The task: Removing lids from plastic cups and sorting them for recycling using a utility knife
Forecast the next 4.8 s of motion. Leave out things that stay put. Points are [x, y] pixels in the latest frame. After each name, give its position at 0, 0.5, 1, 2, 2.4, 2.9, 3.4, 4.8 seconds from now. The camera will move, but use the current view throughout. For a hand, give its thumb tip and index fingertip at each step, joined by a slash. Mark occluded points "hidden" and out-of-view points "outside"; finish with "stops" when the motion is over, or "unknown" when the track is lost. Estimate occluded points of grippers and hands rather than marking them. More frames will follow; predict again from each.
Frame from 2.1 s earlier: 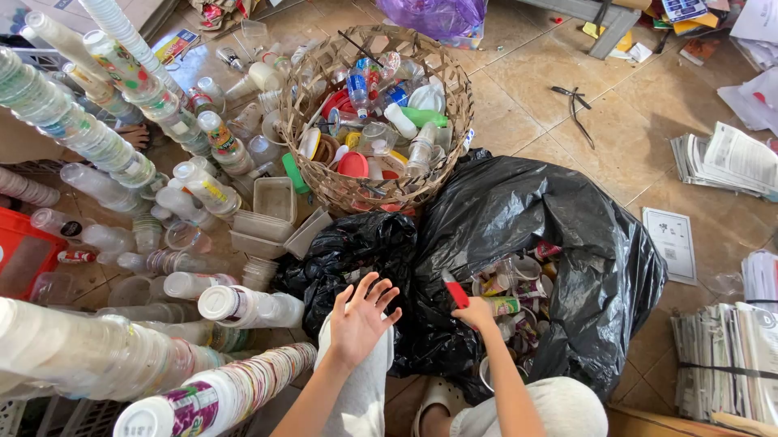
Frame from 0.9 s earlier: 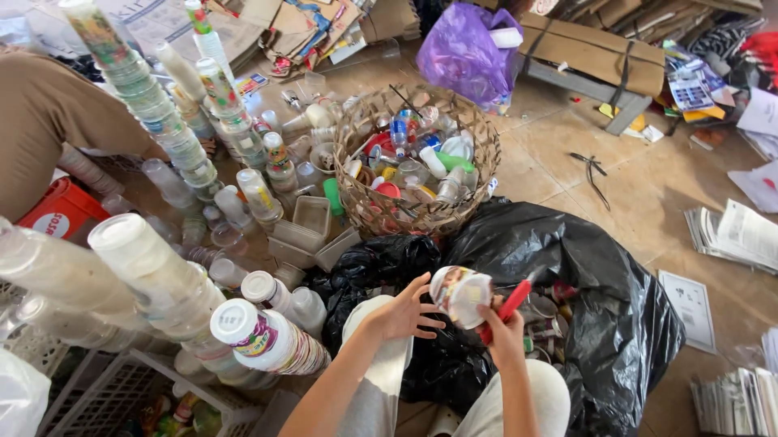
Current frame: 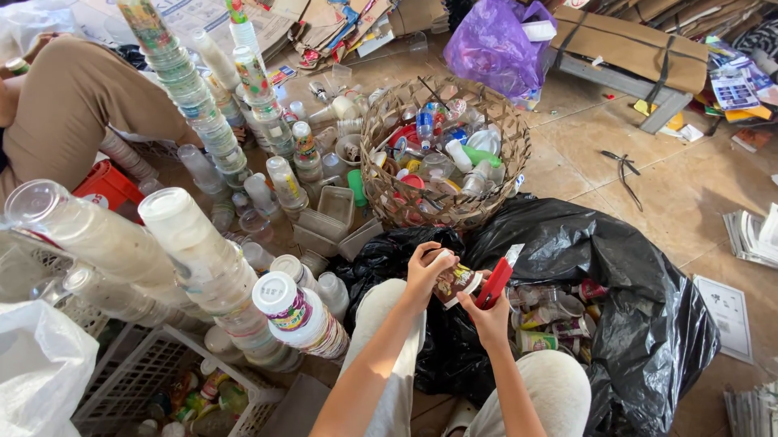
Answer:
red utility knife: [497, 279] [498, 283] [501, 288] [473, 291] [457, 302] [453, 304] [451, 302] [453, 284]
brown and white printed plastic cup: [453, 280] [454, 280] [454, 269] [433, 244] [443, 248] [436, 248] [422, 252] [420, 249]
left hand: [454, 258]/[441, 246] [455, 254]/[443, 245] [455, 262]/[455, 266] [402, 229]/[432, 225] [412, 235]/[432, 223] [411, 236]/[416, 221] [395, 235]/[419, 223] [395, 231]/[414, 228]
right hand: [457, 295]/[479, 276] [456, 296]/[482, 278] [492, 284]/[482, 279] [465, 304]/[475, 286] [450, 309]/[450, 284] [446, 310]/[447, 287] [445, 310]/[447, 285] [448, 294]/[452, 270]

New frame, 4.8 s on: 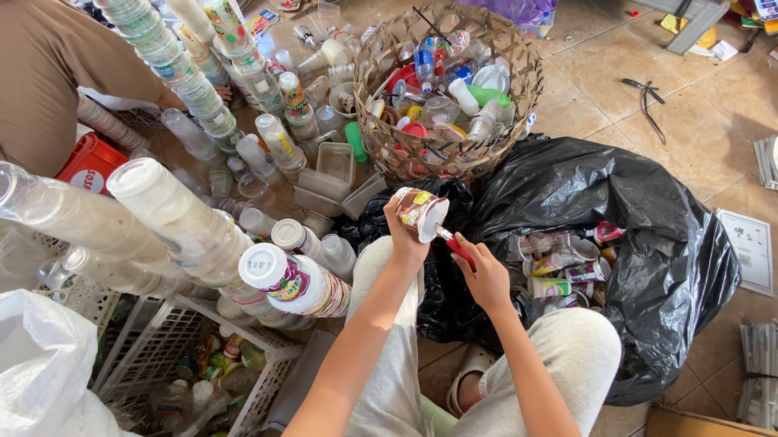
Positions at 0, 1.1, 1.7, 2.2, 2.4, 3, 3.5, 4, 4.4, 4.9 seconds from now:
red utility knife: [457, 248] [462, 253] [463, 246] [465, 247] [474, 245] [472, 237] [462, 238] [460, 232] [477, 221] [517, 217]
brown and white printed plastic cup: [421, 214] [415, 209] [420, 205] [421, 206] [433, 210] [439, 211] [432, 208] [425, 207] [433, 211] [423, 213]
left hand: [393, 197]/[413, 192] [379, 196]/[407, 192] [388, 189]/[411, 187] [387, 188]/[413, 187] [399, 189]/[426, 189] [409, 191]/[435, 193] [409, 193]/[431, 191] [418, 192]/[411, 194] [427, 196]/[414, 198] [409, 195]/[418, 196]
right hand: [452, 257]/[455, 233] [454, 261]/[454, 239] [457, 253]/[461, 231] [458, 253]/[463, 235] [457, 249]/[459, 244] [455, 237]/[462, 235] [448, 236]/[450, 234] [440, 235]/[445, 236] [464, 224]/[466, 226] [493, 215]/[500, 227]

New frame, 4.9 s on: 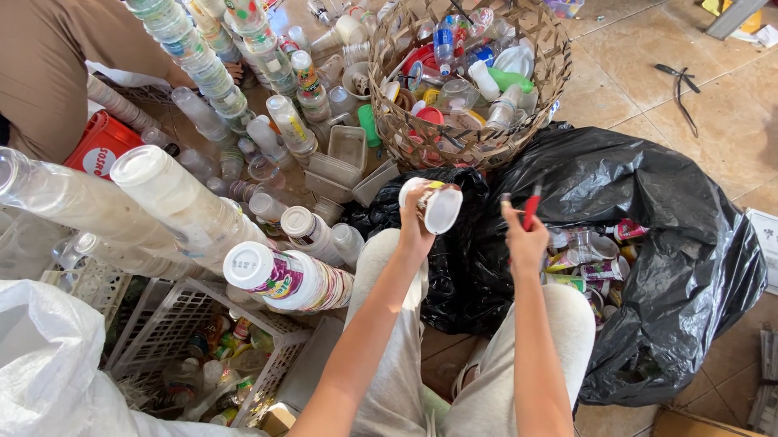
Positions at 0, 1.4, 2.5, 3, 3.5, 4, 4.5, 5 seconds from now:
red utility knife: [531, 211] [508, 216] [476, 242] [480, 239] [483, 238] [493, 227] [502, 232] [533, 223]
brown and white printed plastic cup: [433, 205] [467, 209] [436, 194] [442, 198] [441, 201] [449, 203] [452, 207] [460, 216]
left hand: [419, 185]/[427, 187] [462, 196]/[457, 198] [418, 181]/[435, 172] [434, 190]/[441, 181] [425, 184]/[441, 183] [432, 184]/[448, 188] [436, 186]/[451, 195] [452, 196]/[456, 204]
right hand: [505, 209]/[512, 221] [486, 207]/[500, 203] [468, 248]/[468, 226] [472, 245]/[473, 219] [473, 243]/[477, 217] [483, 232]/[491, 208] [486, 230]/[484, 218] [520, 206]/[523, 213]

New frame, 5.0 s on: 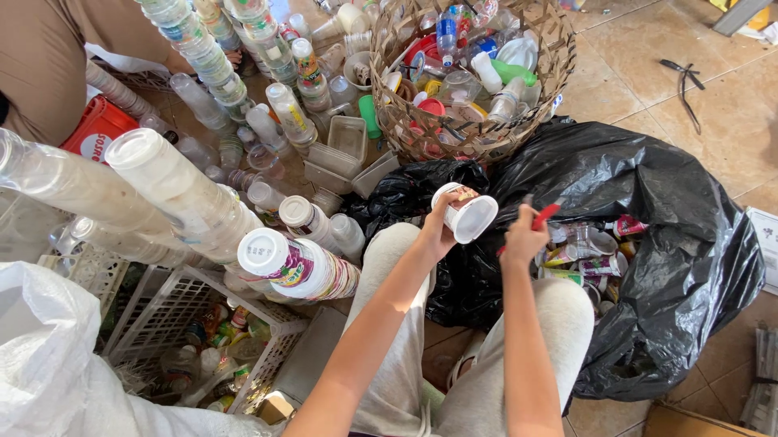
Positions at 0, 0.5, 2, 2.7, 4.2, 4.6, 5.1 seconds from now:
red utility knife: [539, 221] [506, 219] [520, 231] [543, 244] [537, 235] [553, 226] [546, 241]
brown and white printed plastic cup: [466, 212] [463, 191] [484, 236] [497, 252] [503, 232] [501, 234] [500, 223]
left hand: [458, 192]/[462, 201] [441, 179]/[458, 175] [486, 213]/[481, 213] [503, 253]/[504, 230] [493, 247]/[511, 206] [492, 242]/[510, 206] [492, 211]/[495, 201]
right hand: [526, 204]/[528, 211] [482, 216]/[491, 208] [503, 229]/[513, 231] [522, 234]/[536, 244] [533, 237]/[539, 209] [558, 226]/[558, 206] [522, 246]/[536, 210]

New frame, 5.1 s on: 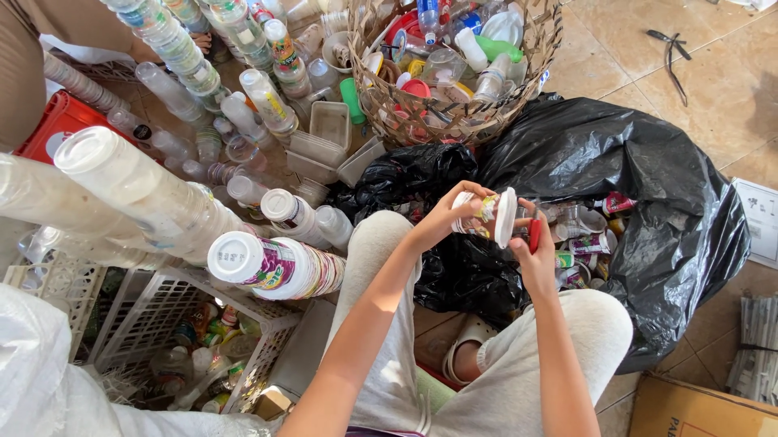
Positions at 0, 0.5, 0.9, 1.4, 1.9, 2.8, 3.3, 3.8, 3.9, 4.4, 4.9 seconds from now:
red utility knife: [535, 233] [538, 230] [504, 238] [490, 224] [502, 223] [496, 216] stops
brown and white printed plastic cup: [487, 216] [494, 217] [462, 233] [386, 181] [287, 188] [289, 217] [285, 215] stops
left hand: [479, 204]/[482, 193] [497, 213]/[497, 187] [444, 207]/[452, 204] [398, 173]/[384, 168] [305, 174]/[290, 171] [306, 197]/[280, 195] [300, 191]/[276, 187] [282, 168]/[269, 161] [282, 166]/[271, 159] [345, 209]/[317, 232] [336, 200]/[306, 224]
right hand: [511, 239]/[525, 201] [496, 239]/[528, 198] [470, 261]/[496, 204] [478, 231]/[485, 189] [499, 209]/[488, 199] [494, 208]/[482, 200] [491, 212]/[482, 203] stops

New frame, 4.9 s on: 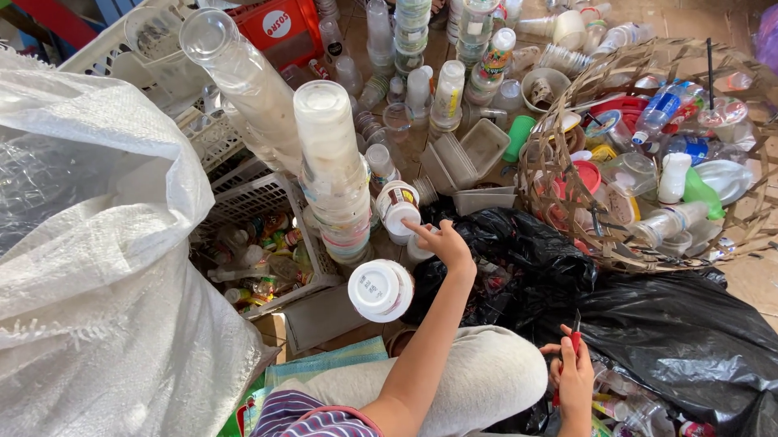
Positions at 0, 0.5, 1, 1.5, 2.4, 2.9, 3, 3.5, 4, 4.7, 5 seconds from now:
red utility knife: [574, 342] [573, 343] [574, 344] [571, 340] [586, 320] [408, 161] [401, 162] [395, 157] [402, 173] [394, 188] [396, 191]
brown and white printed plastic cup: [399, 208] [397, 199] [397, 186] [394, 190] [395, 187] [387, 175] [384, 173] [387, 177] [391, 196] hidden hidden
left hand: [443, 223]/[403, 222] [432, 215]/[395, 199] [426, 199]/[386, 184] [431, 197]/[392, 177] [440, 197]/[402, 177] [450, 191]/[412, 172] [450, 189]/[414, 170] [456, 202]/[428, 183] [485, 211]/[465, 190] [514, 227]/[502, 206] [516, 228]/[505, 207]
right hand: [568, 340]/[564, 325] [567, 340]/[563, 326] [568, 343]/[564, 328] [565, 339]/[560, 327] [572, 313]/[561, 321] [390, 194]/[410, 178] [381, 197]/[401, 175] [389, 193]/[405, 172] [387, 210]/[408, 189] [394, 206]/[401, 196] [400, 212]/[404, 200]

